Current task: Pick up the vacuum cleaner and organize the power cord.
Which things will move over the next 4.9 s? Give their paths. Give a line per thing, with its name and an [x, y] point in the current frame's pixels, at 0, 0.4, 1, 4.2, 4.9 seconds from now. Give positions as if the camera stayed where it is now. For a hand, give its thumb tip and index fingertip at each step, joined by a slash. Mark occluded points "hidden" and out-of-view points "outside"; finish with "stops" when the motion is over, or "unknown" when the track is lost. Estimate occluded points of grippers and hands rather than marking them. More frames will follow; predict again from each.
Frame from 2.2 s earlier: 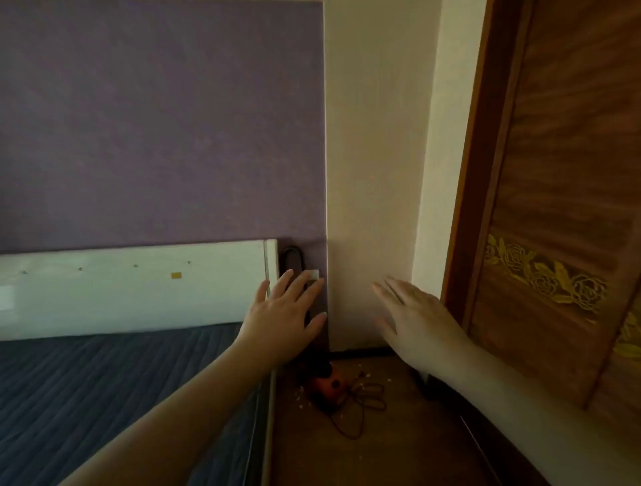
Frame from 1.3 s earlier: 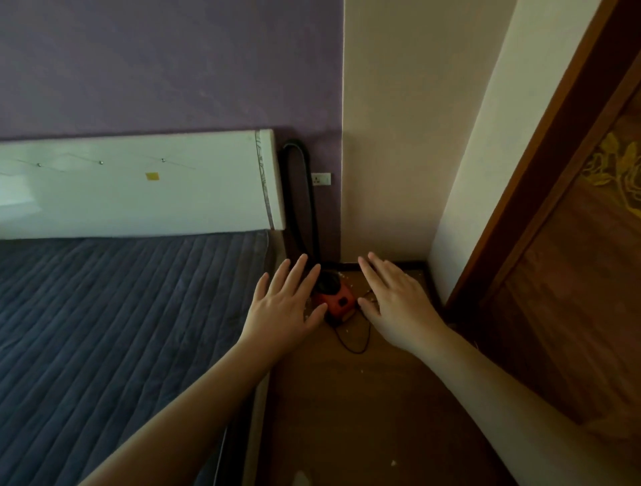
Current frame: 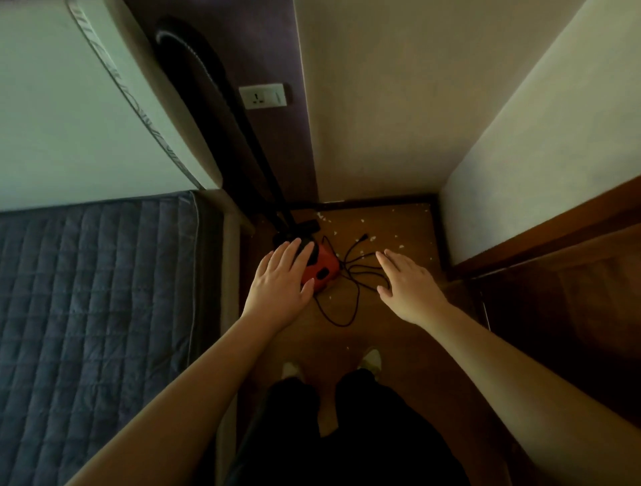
black power cord with plug: [353, 273] [353, 273] [353, 273] [364, 303] [333, 311]
left hand: [315, 275]/[309, 236] [311, 254]/[310, 229] [328, 266]/[329, 247] [335, 281]/[341, 265] [333, 281]/[344, 296]
right hand: [376, 284]/[379, 247] [357, 265]/[358, 241] [366, 279]/[360, 260] [367, 298]/[364, 291] [322, 302]/[325, 289]

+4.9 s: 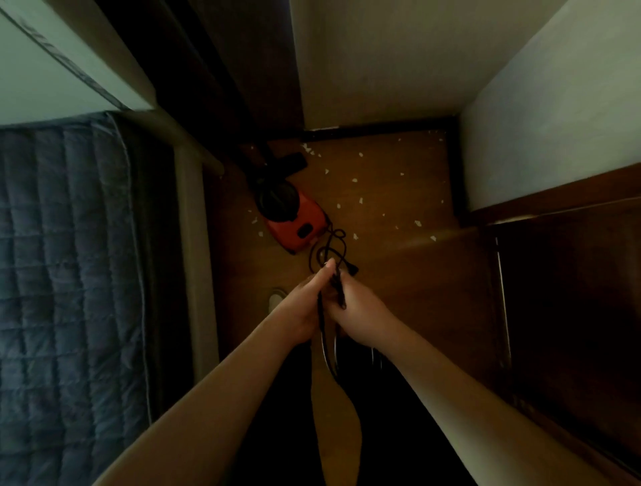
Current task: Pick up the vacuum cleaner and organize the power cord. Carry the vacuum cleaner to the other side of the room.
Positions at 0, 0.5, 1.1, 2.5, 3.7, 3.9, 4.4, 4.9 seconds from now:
red and black vacuum cleaner: [289, 212] [289, 212] [289, 212] [289, 212] [289, 212] [289, 212] [283, 200] [308, 196]
black power cord with plug: [334, 296] [296, 350] [209, 372] [287, 176] [294, 176] [282, 180] [285, 189] [306, 187]
black vacuum wand with hose: [220, 85] [220, 85] [220, 85] [220, 85] [220, 85] [220, 85] [220, 85] [198, 22]
left hand: [337, 260]/[350, 276] [319, 322]/[318, 310] [244, 392]/[245, 369] [294, 69]/[293, 94] [206, 128]/[215, 106] [228, 131]/[235, 109] [235, 114]/[247, 111] [247, 115]/[242, 114]
right hand: [320, 293]/[323, 269] [337, 326]/[313, 321] [268, 303]/[278, 276] [260, 154]/[253, 191] [285, 186]/[286, 199] [280, 193]/[282, 193] [274, 196]/[279, 208] [299, 195]/[305, 206]

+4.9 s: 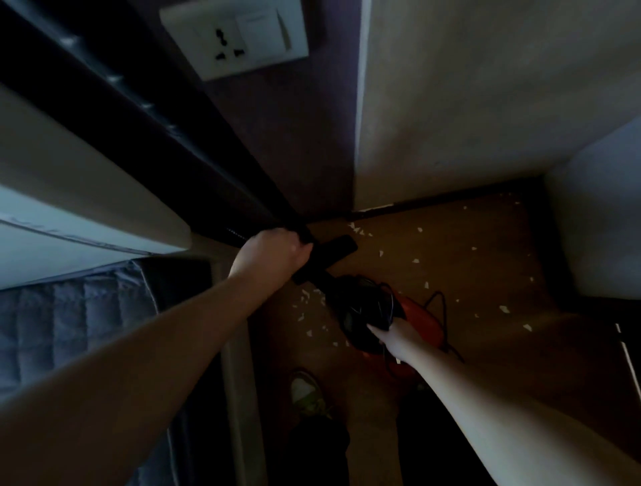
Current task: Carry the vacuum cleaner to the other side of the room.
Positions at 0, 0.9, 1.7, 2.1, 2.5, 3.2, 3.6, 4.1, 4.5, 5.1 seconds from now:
red and black vacuum cleaner: [381, 321] [501, 411] hidden hidden hidden hidden hidden hidden hidden hidden
black power cord with plug: [379, 311] [479, 418] hidden hidden hidden hidden hidden hidden hidden hidden
left hand: [308, 252]/[299, 246] [327, 315]/[304, 291] unknown
right hand: [370, 323]/[381, 340] outside/[501, 425] unknown

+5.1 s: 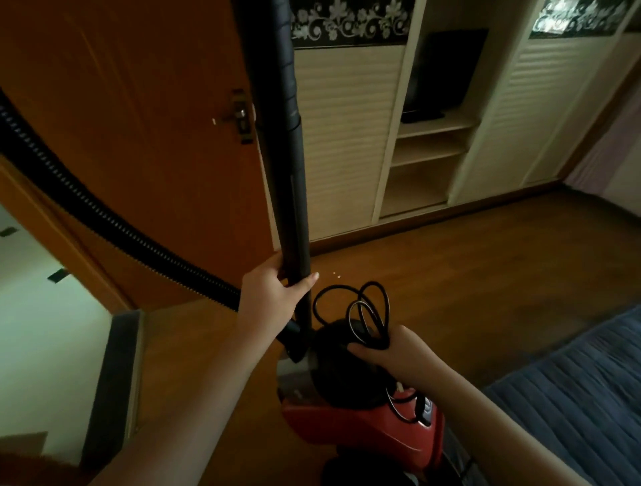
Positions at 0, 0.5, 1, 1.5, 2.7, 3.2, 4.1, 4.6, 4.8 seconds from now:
red and black vacuum cleaner: [361, 394] [386, 255] [399, 199] [445, 177] [564, 132] [639, 132] outside outside outside
black power cord with plug: [365, 316] [391, 217] [418, 175] [469, 159] [592, 121] outside outside outside outside
black vacuum wand with hose: [287, 195] [346, 125] [391, 103] [466, 95] [603, 85] outside outside outside outside
left hand: [315, 272]/[302, 258] [360, 178]/[349, 174] [396, 145]/[389, 142] [458, 132]/[454, 130] [583, 108]/[583, 106] outside outside outside outside
right hand: [347, 348]/[354, 347] [379, 231]/[386, 235] [402, 183]/[408, 190] [454, 164]/[457, 171] [574, 123]/[580, 128] outside outside outside outside

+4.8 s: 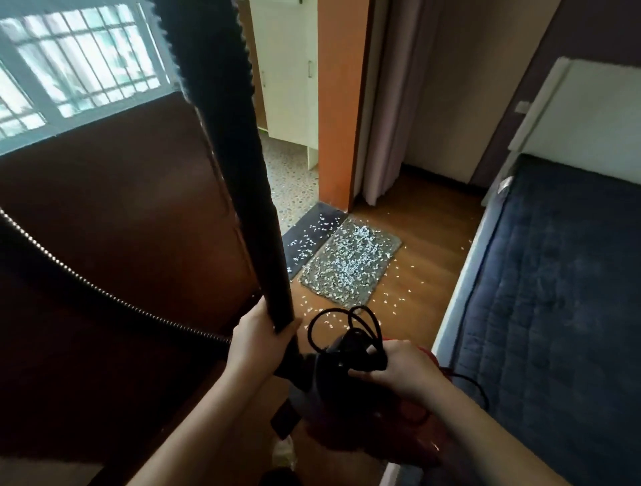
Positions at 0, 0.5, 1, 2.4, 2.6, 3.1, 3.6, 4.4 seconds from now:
red and black vacuum cleaner: [365, 403] [367, 298] [438, 238] [494, 125] [495, 128] [479, 122] [475, 135] [447, 174]
black power cord with plug: [356, 336] [378, 245] [454, 197] [510, 98] [505, 103] [492, 104] [481, 122] [451, 165]
black vacuum wand with hose: [262, 246] [331, 129] [453, 83] [518, 29] [514, 30] [499, 39] [495, 74] [475, 111]
left hand: [299, 317]/[286, 302] [340, 217]/[332, 209] [428, 168]/[423, 162] [498, 91]/[496, 89] [499, 86]/[495, 84] [488, 93]/[486, 94] [483, 111]/[481, 114] [469, 132]/[469, 132]
right hand: [347, 372]/[362, 363] [363, 260]/[378, 271] [437, 205]/[442, 211] [501, 102]/[506, 106] [500, 103]/[500, 110] [485, 104]/[486, 107] [480, 122]/[478, 122] [448, 164]/[447, 165]

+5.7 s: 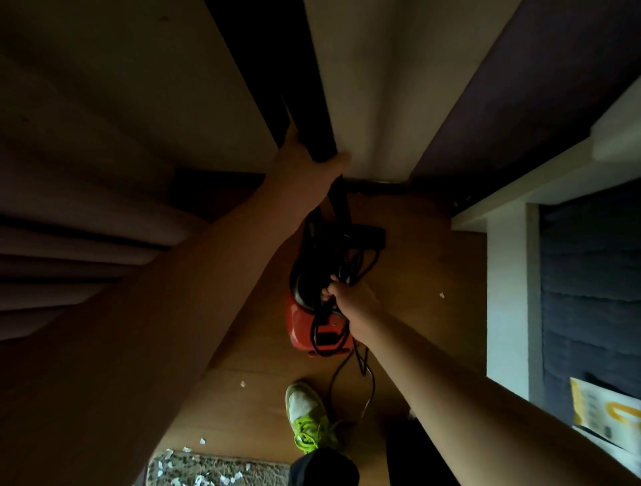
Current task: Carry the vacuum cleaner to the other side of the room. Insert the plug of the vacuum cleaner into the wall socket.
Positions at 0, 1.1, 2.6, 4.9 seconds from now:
black power cord with plug: [340, 286] [599, 242] hidden outside
black vacuum wand with hose: [311, 115] [67, 34] stops
left hand: [351, 148]/[324, 122] [595, 453]/[592, 359] unknown
right hand: [328, 290]/[325, 278] [484, 289]/[448, 252] unknown

